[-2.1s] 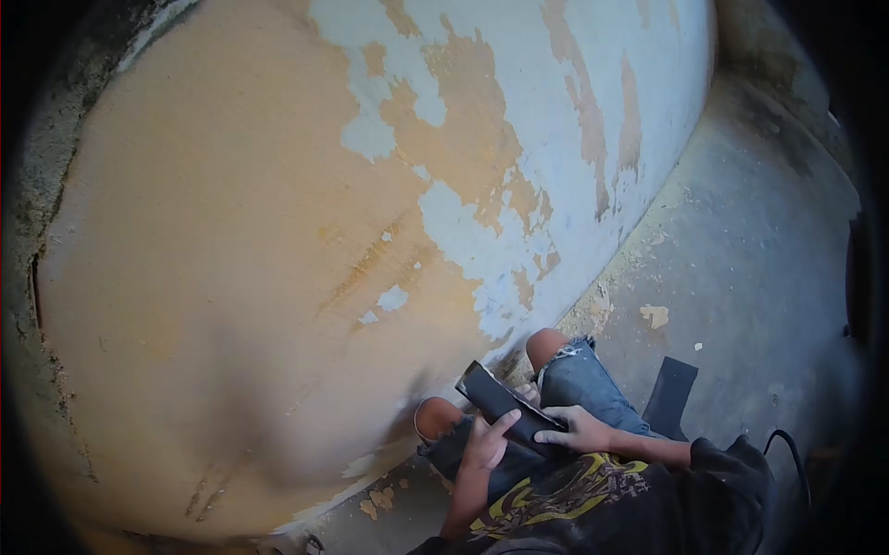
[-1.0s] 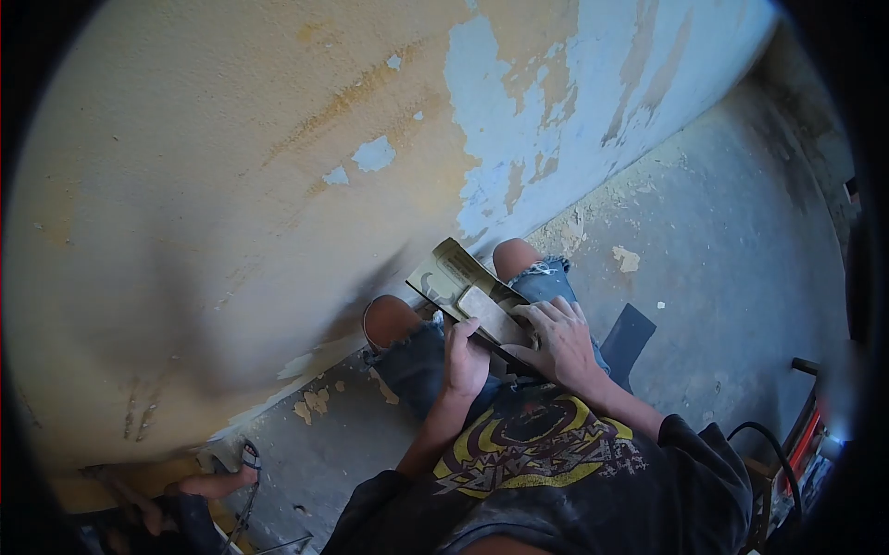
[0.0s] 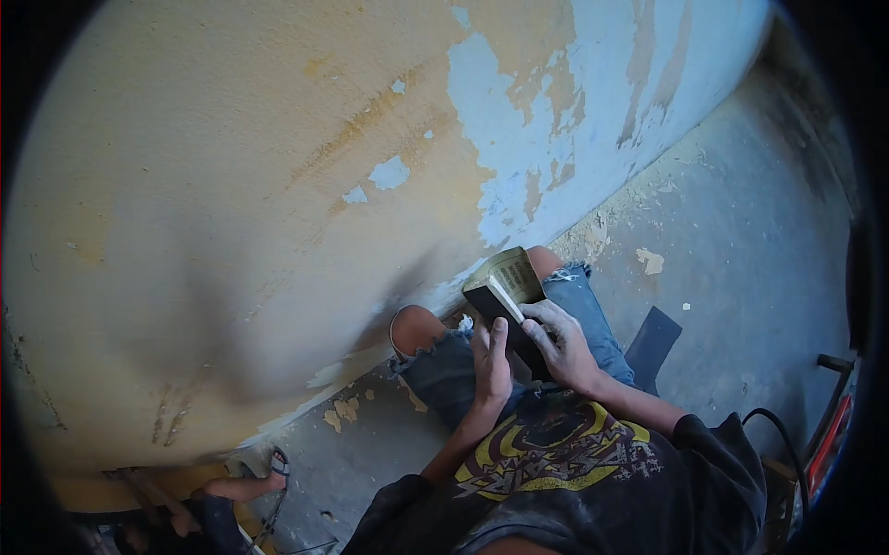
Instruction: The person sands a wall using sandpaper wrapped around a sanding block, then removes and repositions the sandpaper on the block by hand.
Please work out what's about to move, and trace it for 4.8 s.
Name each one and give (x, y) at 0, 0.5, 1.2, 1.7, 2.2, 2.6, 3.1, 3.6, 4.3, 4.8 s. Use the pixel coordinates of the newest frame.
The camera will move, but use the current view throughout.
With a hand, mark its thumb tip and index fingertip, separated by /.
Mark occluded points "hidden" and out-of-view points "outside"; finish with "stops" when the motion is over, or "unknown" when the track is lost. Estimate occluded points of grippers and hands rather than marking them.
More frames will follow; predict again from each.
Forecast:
black sandpaper sheet: (510, 308) (510, 321) (510, 329) (506, 335) (495, 352) (500, 337) (495, 353) (485, 389) (511, 344) (482, 371)
pale rectangular sanding block: (511, 308) (513, 317) (505, 318) (475, 293) hidden hidden hidden hidden hidden hidden
left hand: (496, 319)/(501, 301) (496, 316)/(500, 306) (498, 323)/(508, 310) (501, 336)/(508, 321) (483, 348)/(488, 336) (437, 322)/(482, 310) (474, 332)/(474, 331) (440, 380)/(475, 389) (483, 328)/(491, 317) (418, 337)/(463, 362)
right hand: (528, 323)/(521, 313) (534, 338)/(528, 324) (546, 347)/(513, 342) (519, 365)/(507, 352) (519, 394)/(502, 386) (516, 371)/(508, 368) (520, 389)/(504, 391) (526, 410)/(493, 428) (554, 319)/(505, 365) (506, 375)/(484, 390)

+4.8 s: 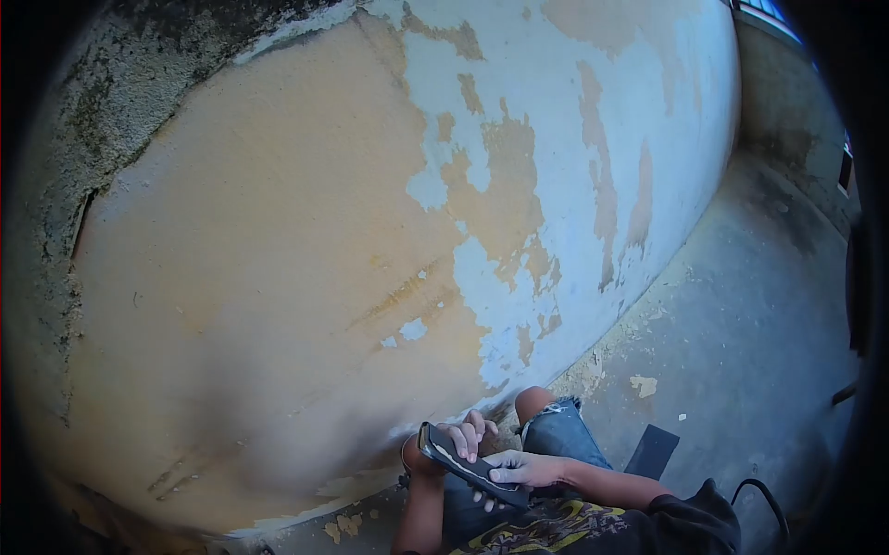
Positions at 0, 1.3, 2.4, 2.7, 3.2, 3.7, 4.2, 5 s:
black sandpaper sheet: (471, 468) (479, 313) (477, 247) (502, 278) (488, 228) (498, 273) (519, 323) (527, 311)
pale rectangular sanding block: hidden (458, 265) (448, 187) (484, 222) (479, 221) (475, 219) (505, 278) (509, 265)
left hand: (425, 438)/(457, 459) (420, 398)/(362, 395) stops
right hand: (491, 472)/(475, 486) (490, 331)/(482, 335) (492, 268)/(484, 277) (512, 298)/(502, 304) (505, 250)/(498, 261) (510, 292)/(502, 297) (525, 331)/(515, 335) (534, 323)/(526, 330)

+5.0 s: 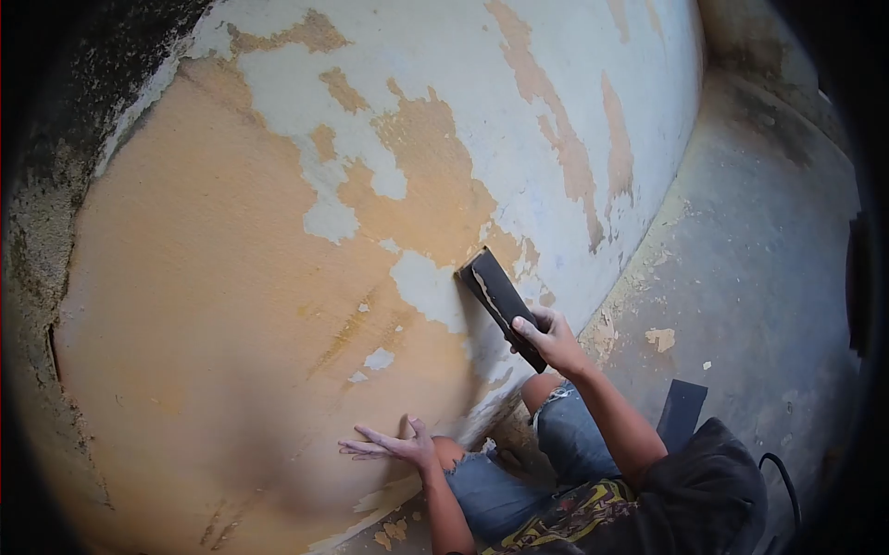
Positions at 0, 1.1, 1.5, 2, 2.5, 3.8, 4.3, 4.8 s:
black sandpaper sheet: (504, 307) (472, 226) (506, 273) (496, 250) (501, 299) (489, 343) (501, 368) (488, 344)
pale rectangular sanding block: (472, 259) (476, 237) (478, 229) (461, 208) (474, 273) (469, 313) (482, 340) (462, 312)
right hand: (514, 320)/(508, 327) (495, 248)/(490, 255) (518, 291)/(510, 293) (515, 270)/(510, 277) (514, 314)/(509, 313) (496, 358)/(492, 358) (507, 377)/(504, 380) (496, 356)/(496, 361)

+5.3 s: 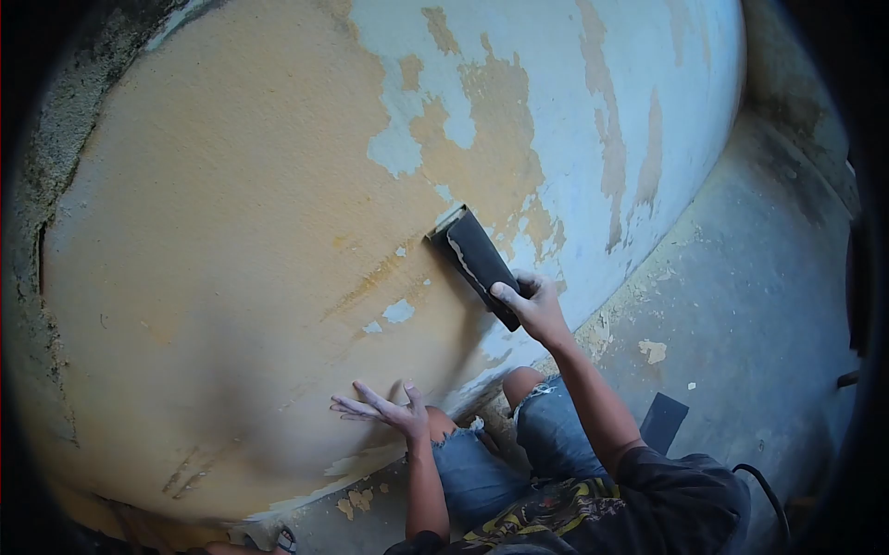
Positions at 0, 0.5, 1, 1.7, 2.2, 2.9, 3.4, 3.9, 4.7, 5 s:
black sandpaper sheet: (479, 265) (447, 238) (468, 298) (420, 252) (450, 265) (471, 304) (444, 265) (444, 248) (442, 219) (488, 286)
pale rectangular sanding block: (449, 219) (410, 185) (446, 249) (386, 183) (423, 197) (452, 260) (414, 207) (416, 180) (401, 149) (465, 237)
right hand: (494, 287)/(494, 297) (468, 263)/(471, 276) (476, 321)/(475, 327) (430, 281)/(432, 290) (449, 294)/(450, 302) (475, 325)/(474, 327) (451, 290)/(452, 295) (449, 274)/(449, 282) (461, 248)/(463, 262) (497, 307)/(495, 314)

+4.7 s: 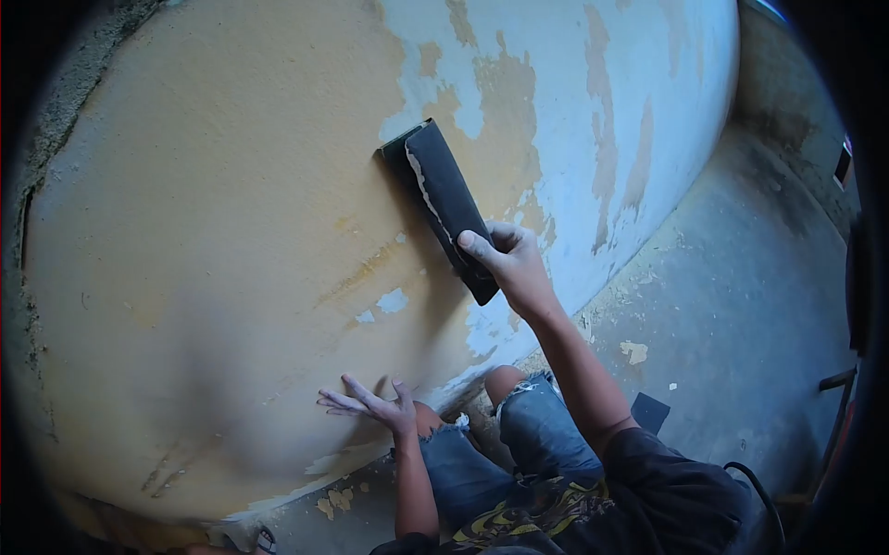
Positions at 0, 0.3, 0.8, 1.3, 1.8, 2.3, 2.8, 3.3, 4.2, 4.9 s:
black sandpaper sheet: (443, 208) (481, 279) (466, 226) (467, 243) (482, 285) (506, 315) (519, 331) (510, 319) (524, 293) (570, 384)
pale rectangular sanding block: (407, 136) (460, 229) (431, 172) (431, 200) (452, 255) (491, 286) (502, 300) (494, 291) (509, 259) hidden
right hand: (462, 237)/(462, 252) (491, 300)/(487, 307) (488, 255)/(488, 265) (489, 274)/(493, 283) (493, 303)/(492, 303) (514, 330)/(511, 336) (524, 343)/(521, 348) (518, 332)/(515, 335) (531, 305)/(528, 311) (578, 399)/(560, 412)

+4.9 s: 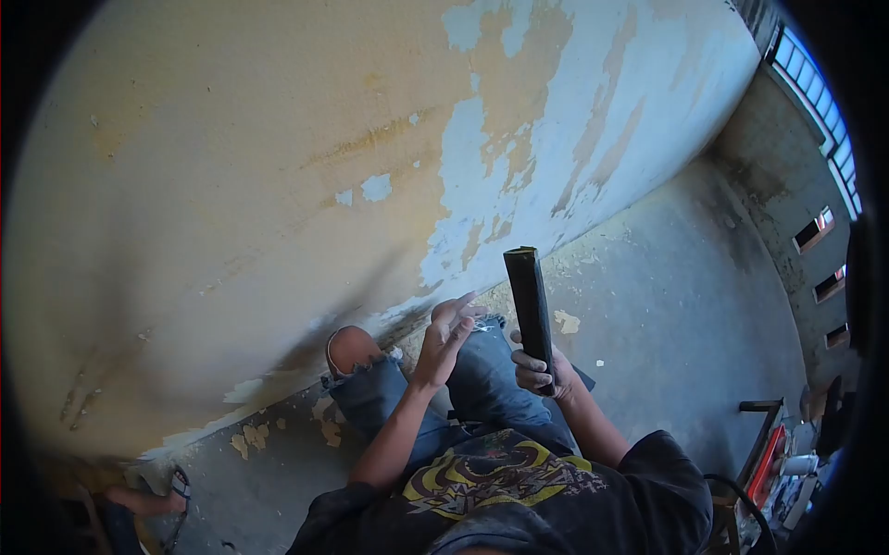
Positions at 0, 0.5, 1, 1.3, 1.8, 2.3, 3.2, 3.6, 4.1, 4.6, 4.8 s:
black sandpaper sheet: (531, 316) (465, 327) (449, 306) (411, 281) (409, 272) (385, 272) (398, 297) (383, 294) (398, 304) (410, 336) (404, 331)
left hand: (466, 313)/(467, 293) (468, 312)/(471, 305) (448, 295)/(448, 293) (401, 273)/(397, 262) (407, 268)/(388, 259) (385, 263)/(367, 248) (381, 283)/(372, 275) (342, 333)/(323, 296) (374, 437)/(373, 427) (421, 419)/(425, 409) (425, 410)/(431, 399)
right hand: (537, 333)/(517, 343) (509, 308)/(492, 312) (488, 312)/(452, 319) (432, 318)/(435, 306) (440, 311)/(444, 268) (419, 323)/(406, 282) (439, 332)/(420, 320) (404, 335)/(387, 317) (422, 327)/(410, 326) (430, 339)/(423, 341) (425, 335)/(420, 331)

